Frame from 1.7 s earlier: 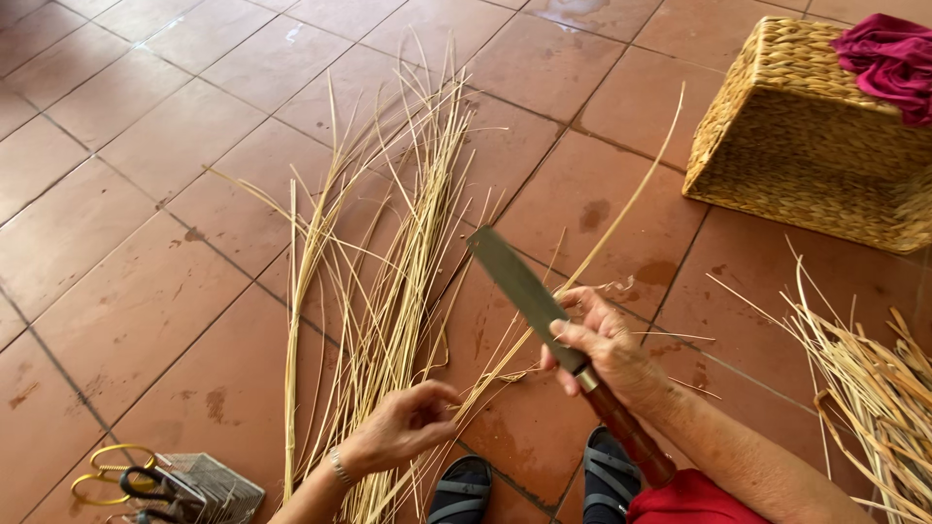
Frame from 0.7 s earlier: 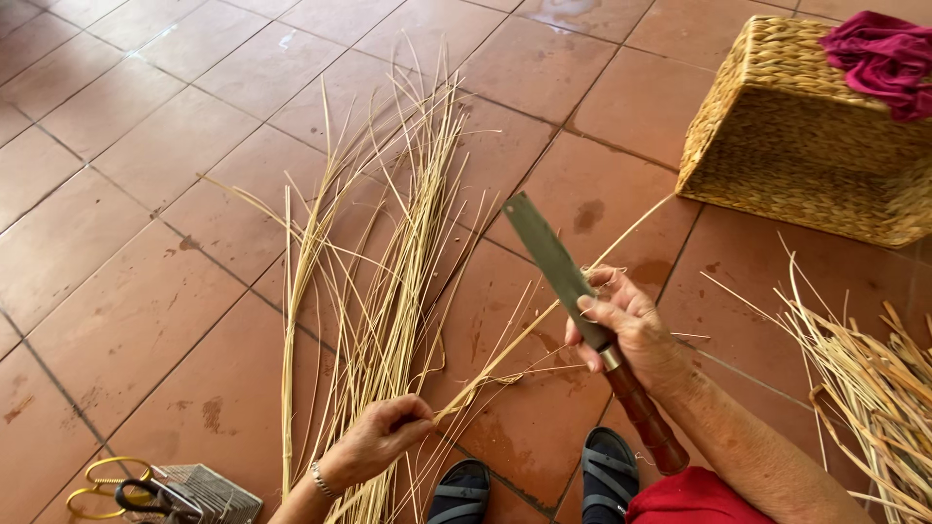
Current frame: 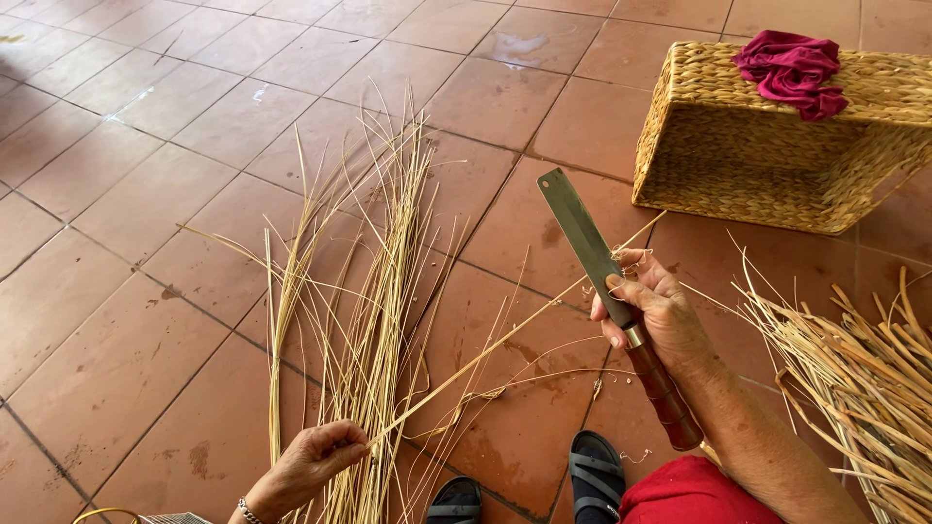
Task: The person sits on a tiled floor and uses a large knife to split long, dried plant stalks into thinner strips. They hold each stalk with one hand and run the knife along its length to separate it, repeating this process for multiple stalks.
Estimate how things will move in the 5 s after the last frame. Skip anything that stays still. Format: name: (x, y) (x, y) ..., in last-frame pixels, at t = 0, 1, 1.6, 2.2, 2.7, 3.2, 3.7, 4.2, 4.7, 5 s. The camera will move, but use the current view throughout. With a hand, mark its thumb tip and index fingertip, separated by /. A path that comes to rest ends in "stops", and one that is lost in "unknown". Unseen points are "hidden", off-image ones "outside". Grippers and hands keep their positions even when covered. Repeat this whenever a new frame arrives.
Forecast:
large knife with wooden handle: (617, 303) (509, 366) (534, 370) (562, 351) (588, 354) (515, 364) (566, 354) (562, 329) (577, 321) (578, 324)
thin dried plant strip: (488, 351) (488, 377) (499, 383) (432, 311) (200, 281) (304, 412) hidden hidden hidden hidden
wire tool basket: (175, 520) (175, 520) (175, 520) (175, 520) (175, 520) (175, 520) (175, 520) (175, 520) outside outside
gold-handled scissors: (108, 515) (108, 515) (108, 515) (108, 515) (108, 515) (108, 515) (108, 515) (108, 515) outside outside
left hand: (365, 451)/(364, 455) (486, 386)/(482, 372) (494, 395)/(495, 392) (444, 343)/(447, 340) (47, 300)/(75, 297) (224, 486)/(235, 476) outside outside outside outside
right hand: (616, 277)/(610, 264) (506, 346)/(500, 329) (529, 351)/(523, 334) (552, 330)/(533, 290) (580, 321)/(539, 303) (503, 340)/(463, 323) (548, 331)/(522, 326) (552, 322)/(533, 318) (561, 314)/(548, 310) (562, 316)/(547, 307)

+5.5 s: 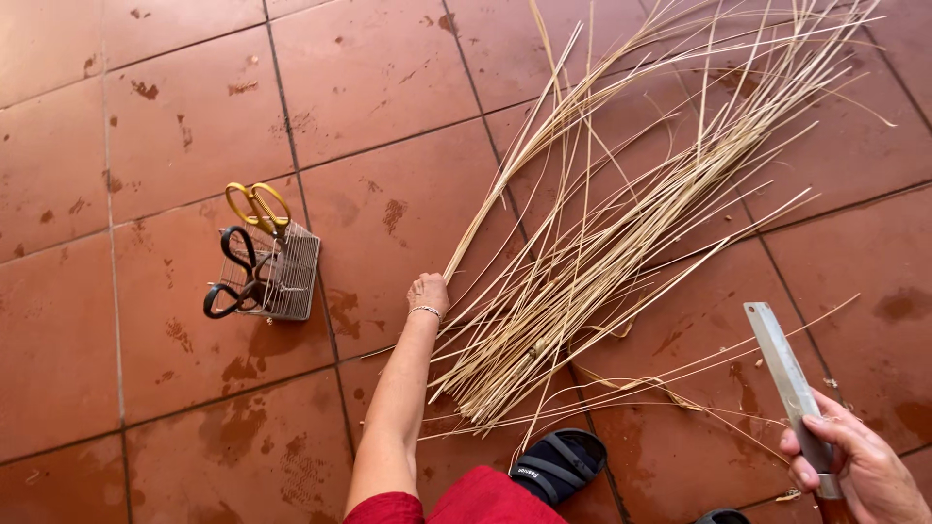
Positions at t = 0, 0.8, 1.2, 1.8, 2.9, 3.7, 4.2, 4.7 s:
large knife with wooden handle: (808, 429) (817, 456) (813, 480) (797, 496) (794, 498) (808, 487) (865, 500) (806, 499)
thin dried plant strip: hidden hidden hidden hidden (526, 297) (475, 308) (608, 231) outside
tied bundle of thin strips: (546, 128) (490, 117) (589, 103) stops
left hand: (452, 281)/(438, 273) (402, 264)/(398, 263) (480, 285)/(472, 286) (518, 311)/(516, 311) (525, 300)/(525, 299) (376, 359)/(384, 362) (553, 325)/(563, 319) (761, 432)/(774, 424)
right hand: (804, 403)/(778, 367) (824, 433)/(794, 395) (822, 458)/(791, 423) (801, 471)/(773, 432) (802, 475)/(774, 438) (818, 462)/(785, 419) (892, 475)/(851, 405) (827, 478)/(794, 418)

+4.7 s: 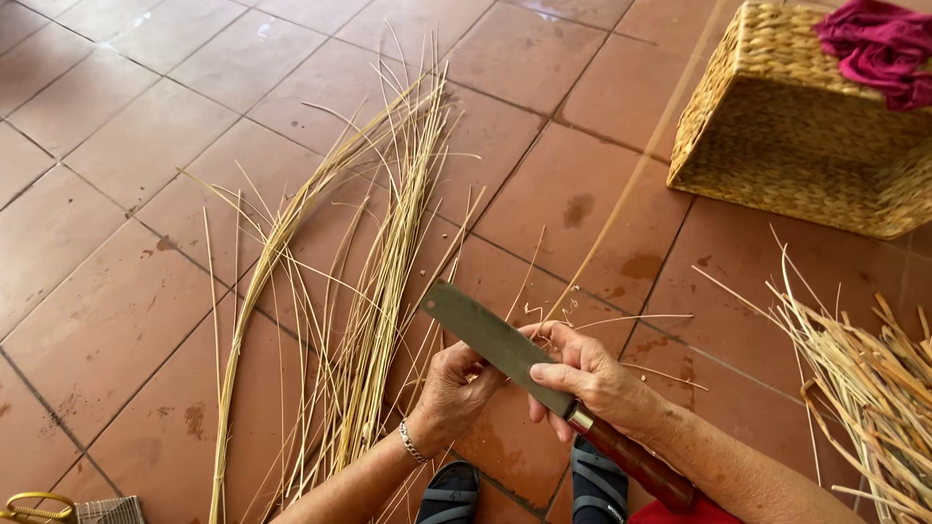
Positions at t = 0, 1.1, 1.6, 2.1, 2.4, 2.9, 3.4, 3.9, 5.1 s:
large knife with wooden handle: (548, 387) (552, 375) (579, 345) (608, 325) (578, 343) (557, 363) (609, 329) (572, 359) (636, 334)
thin dried plant strip: (619, 207) (613, 209) (630, 243) (627, 261) (600, 273) (575, 290) (558, 323) (510, 363) (262, 300)
left hand: (510, 363)/(515, 351) (496, 386)/(495, 383) (467, 397)/(464, 399) (435, 415)/(432, 418) (458, 408)/(472, 391) (478, 397)/(471, 404) (455, 413)/(448, 420) (474, 410)/(470, 413) (296, 297)/(304, 291)
right hand: (536, 366)/(516, 339) (545, 351)/(536, 335) (578, 319)/(571, 306) (607, 299)/(604, 286) (574, 318)/(568, 305) (553, 340)/(546, 322) (609, 305)/(603, 290) (568, 330)/(562, 316) (640, 304)/(605, 274)

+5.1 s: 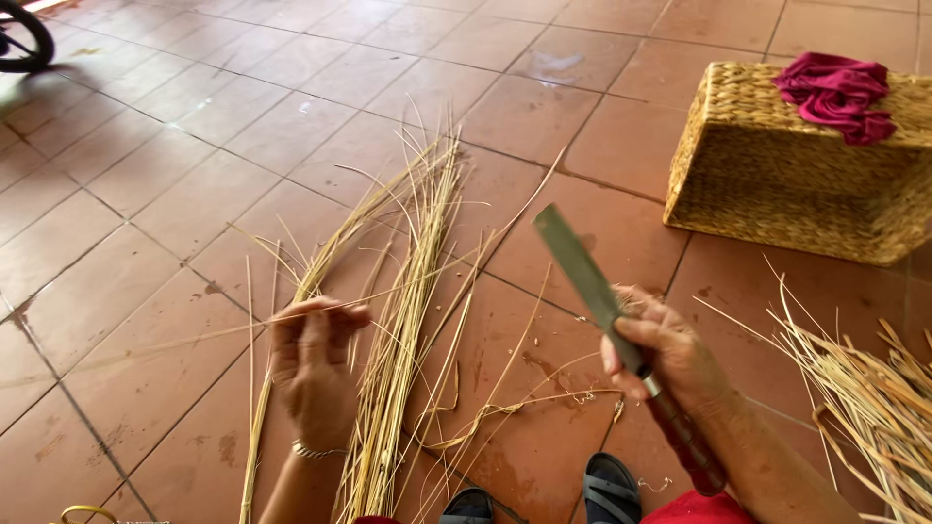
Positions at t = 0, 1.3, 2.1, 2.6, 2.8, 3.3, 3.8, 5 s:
large knife with wooden handle: (626, 346) (549, 382) (567, 361) (592, 347) (596, 346) (554, 371) (554, 379) (557, 385)
thin dried plant strip: (299, 314) (611, 219) (595, 270) (599, 287) (597, 291) (564, 300) (551, 317) (509, 377)
left hand: (327, 313)/(333, 308) (496, 367)/(506, 357) (495, 396)/(502, 392) (470, 412)/(478, 411) (462, 417)/(468, 418) (497, 400)/(506, 381) (490, 404)/(488, 403) (496, 399)/(494, 399)
right hand: (626, 318)/(596, 294) (539, 357)/(523, 328) (560, 337)/(556, 323) (586, 323)/(582, 310) (594, 318)/(588, 305) (548, 349)/(542, 337) (546, 355)/(540, 337) (548, 358)/(542, 339)

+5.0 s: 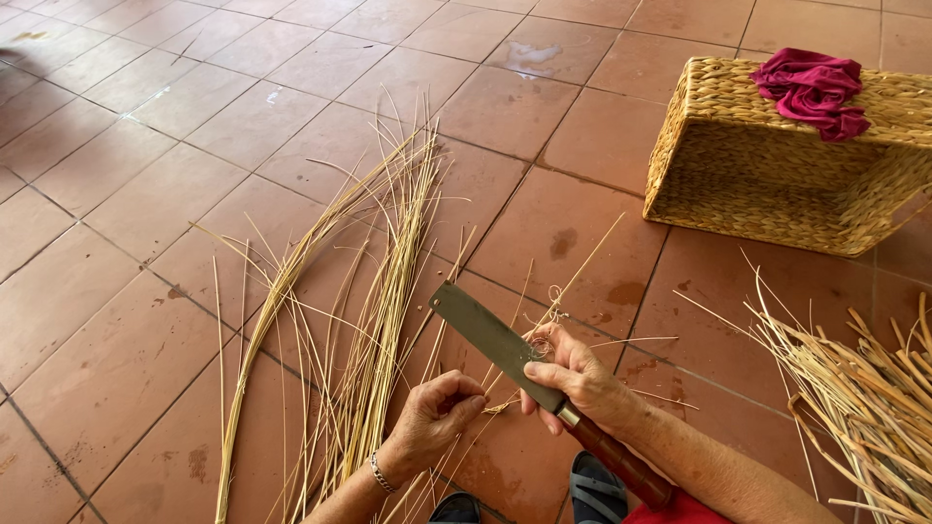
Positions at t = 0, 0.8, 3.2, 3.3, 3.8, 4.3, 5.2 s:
large knife with wooden handle: (545, 389) (576, 359) (609, 347) (612, 350) (583, 375) (582, 376) (593, 369)
thin dried plant strip: hidden hidden hidden hidden hidden (361, 406) (100, 451)
left hand: (483, 404)/(480, 404) (460, 427)/(453, 432) (523, 501)/(539, 470) (447, 379)/(445, 360) (395, 422)/(387, 426) (368, 415)/(366, 413) outside
right hand: (535, 362)/(528, 342) (570, 332)/(563, 324) (600, 329)/(580, 319) (604, 332)/(582, 322) (569, 357)/(560, 344) (566, 357)/(555, 348) (577, 347)/(565, 336)

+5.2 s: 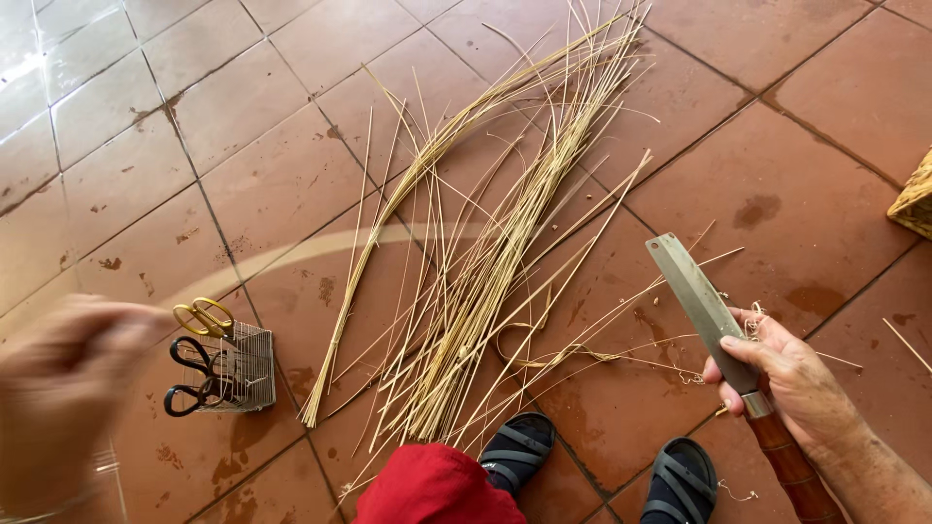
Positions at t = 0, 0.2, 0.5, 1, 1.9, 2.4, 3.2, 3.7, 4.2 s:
large knife with wooden handle: (735, 367) (735, 366) (741, 365) (677, 367) (657, 375) (658, 384) (661, 374) (718, 348) (667, 357)
thin dried plant strip: (277, 258) (351, 212) (446, 154) (885, 166) (879, 190) (887, 180) (873, 183) outside (867, 216)
left hand: (168, 318)/(170, 316) (51, 402)/(60, 389) (367, 270)/(380, 269) (605, 314)/(615, 306) (615, 351)/(620, 343) (600, 345)/(601, 349) (607, 350)/(607, 349) (576, 353)/(570, 352) (598, 348)/(602, 344)
right hand: (729, 337)/(713, 319) (730, 333)/(714, 314) (746, 337)/(719, 294) (677, 343)/(653, 298) (661, 348)/(649, 320) (654, 357)/(637, 330) (660, 345)/(652, 319) (722, 315)/(715, 297) (672, 332)/(670, 310)

